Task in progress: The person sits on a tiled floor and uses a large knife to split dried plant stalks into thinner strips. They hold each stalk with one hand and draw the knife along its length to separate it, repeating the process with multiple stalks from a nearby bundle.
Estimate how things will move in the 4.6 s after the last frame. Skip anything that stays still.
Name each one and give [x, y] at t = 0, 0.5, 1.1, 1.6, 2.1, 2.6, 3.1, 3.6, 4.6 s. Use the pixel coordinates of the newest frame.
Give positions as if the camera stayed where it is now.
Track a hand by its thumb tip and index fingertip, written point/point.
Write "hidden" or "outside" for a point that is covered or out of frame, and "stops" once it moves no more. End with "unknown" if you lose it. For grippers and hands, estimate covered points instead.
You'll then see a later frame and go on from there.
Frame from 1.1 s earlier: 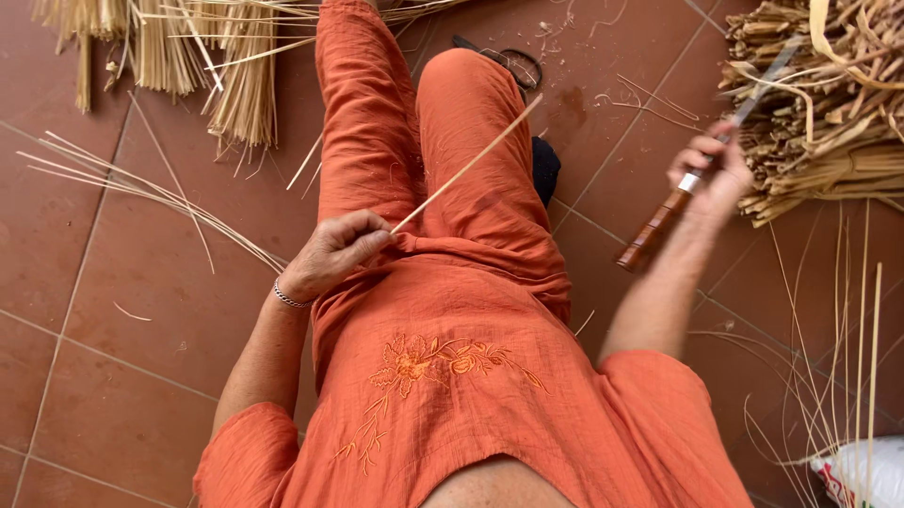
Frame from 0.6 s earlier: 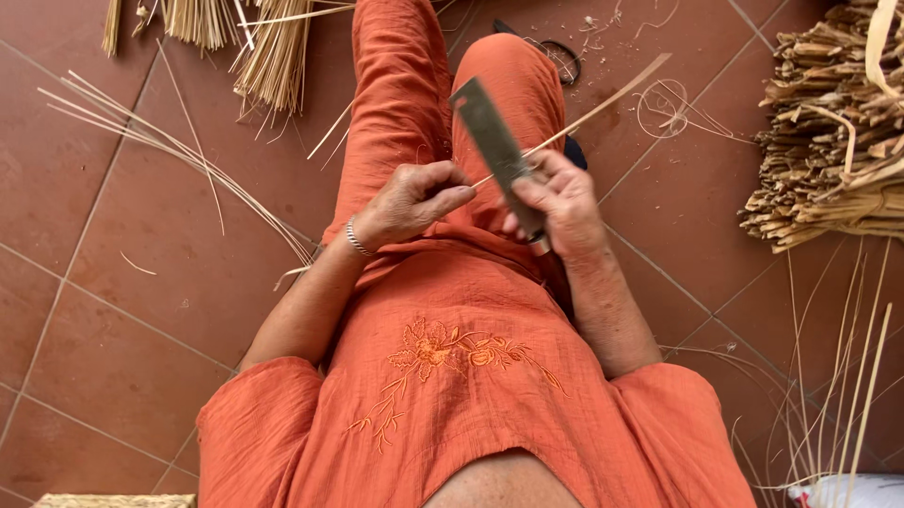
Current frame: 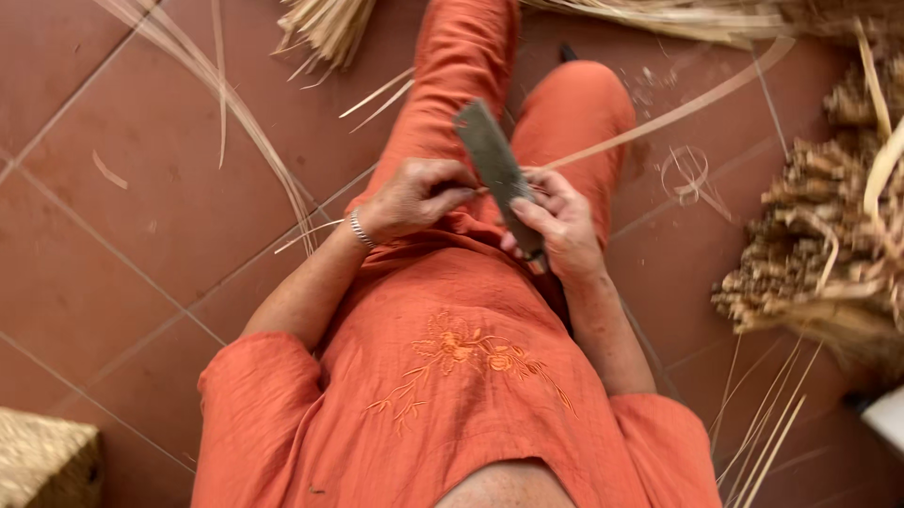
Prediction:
large knife with wooden handle: [504, 186] [731, 113] [731, 107] [702, 96] [676, 92] [668, 102] [621, 100] [517, 163] [471, 200]
thin dried stalk strip: [633, 134] [306, 40] hidden hidden hidden hidden hidden hidden hidden
long dried stalk strip: hidden hidden hidden hidden hidden [302, 40] [72, 34] [681, 5] [625, 103]
left hand: [470, 196]/[476, 188] [253, 118]/[252, 122] [243, 153]/[239, 153] [337, 12]/outside outside [247, 53]/[254, 41] [104, 90]/[109, 86] [466, 152]/[474, 140] [447, 201]/[456, 207]
right hand: [522, 198]/[519, 175] [777, 29]/[770, 15] [783, 10]/outside [734, 33]/[724, 13] [701, 46]/[696, 21] [693, 51]/[689, 22] [641, 57]/[631, 24] [524, 170]/[523, 116] [484, 205]/[482, 187]

